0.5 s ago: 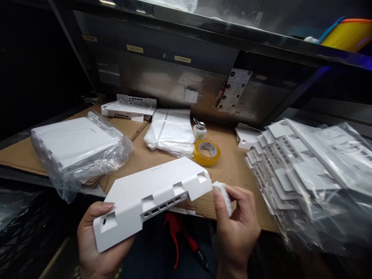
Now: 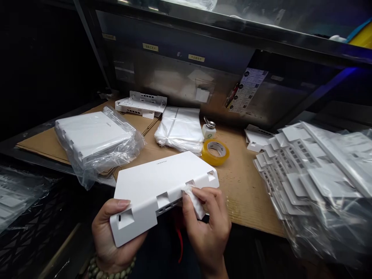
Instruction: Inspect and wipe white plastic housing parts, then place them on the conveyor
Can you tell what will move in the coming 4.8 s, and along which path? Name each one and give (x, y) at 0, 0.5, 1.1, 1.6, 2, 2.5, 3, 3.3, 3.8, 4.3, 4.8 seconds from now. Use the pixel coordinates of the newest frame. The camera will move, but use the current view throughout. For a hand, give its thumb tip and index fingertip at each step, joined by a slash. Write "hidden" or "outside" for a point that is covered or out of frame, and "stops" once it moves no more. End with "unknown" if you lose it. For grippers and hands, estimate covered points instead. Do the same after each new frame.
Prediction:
white plastic router housing: hidden (165, 191) (171, 192) (174, 197) (174, 191) (181, 184) (180, 182) (180, 181) (181, 181) (182, 184) (179, 189)
small white wiping cloth: (195, 201) (175, 216) (236, 199) (240, 202) (253, 196) (286, 210) (196, 201) (178, 208) (191, 200) (198, 203) (226, 188)
right hand: (189, 197)/(190, 192) (171, 213)/(170, 208) (242, 191)/(230, 188) (245, 194)/(232, 189) (256, 199)/(252, 193) (288, 210)/(281, 201) (198, 196)/(197, 189) (184, 204)/(182, 197) (187, 195)/(185, 191) (194, 199)/(192, 192) (220, 183)/(218, 178)

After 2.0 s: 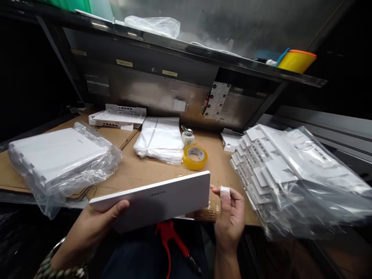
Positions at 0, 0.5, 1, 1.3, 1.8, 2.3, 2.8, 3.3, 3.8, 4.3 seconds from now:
white plastic router housing: (154, 201) (155, 193) (155, 192) (155, 190) (156, 190) (158, 193) (155, 198) (150, 195) (153, 194) (151, 192)
small white wiping cloth: (225, 194) (244, 201) (168, 207) (150, 218) (163, 207) (170, 209) (197, 191) (193, 182) (218, 176) (195, 188)
left hand: (127, 194)/(129, 192) (140, 207)/(146, 198) (146, 212)/(160, 200) (147, 214)/(159, 198) (147, 214)/(156, 199) (144, 216)/(156, 205) (140, 220)/(152, 212) (144, 214)/(150, 207) (142, 205)/(146, 200) (144, 206)/(146, 196)
right hand: (226, 196)/(225, 191) (245, 201)/(241, 194) (171, 203)/(168, 196) (157, 212)/(153, 206) (161, 203)/(157, 199) (167, 205)/(164, 200) (192, 186)/(189, 182) (189, 178)/(186, 175) (219, 177)/(215, 172) (195, 188)/(192, 183)

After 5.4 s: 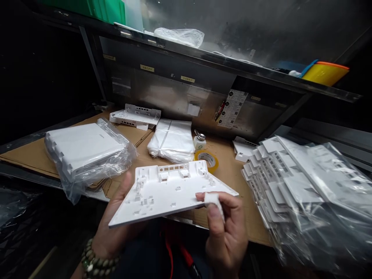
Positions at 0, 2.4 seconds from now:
white plastic router housing: (171, 192) (158, 212)
small white wiping cloth: (214, 204) (218, 175)
left hand: (131, 168)/(159, 174) (137, 216)/(143, 199)
right hand: (213, 205)/(211, 197) (220, 179)/(216, 175)

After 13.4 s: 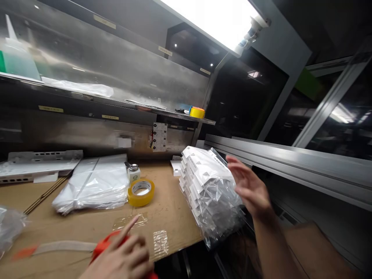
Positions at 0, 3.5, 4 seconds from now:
stack of bagged white housings: (208, 192) outside outside

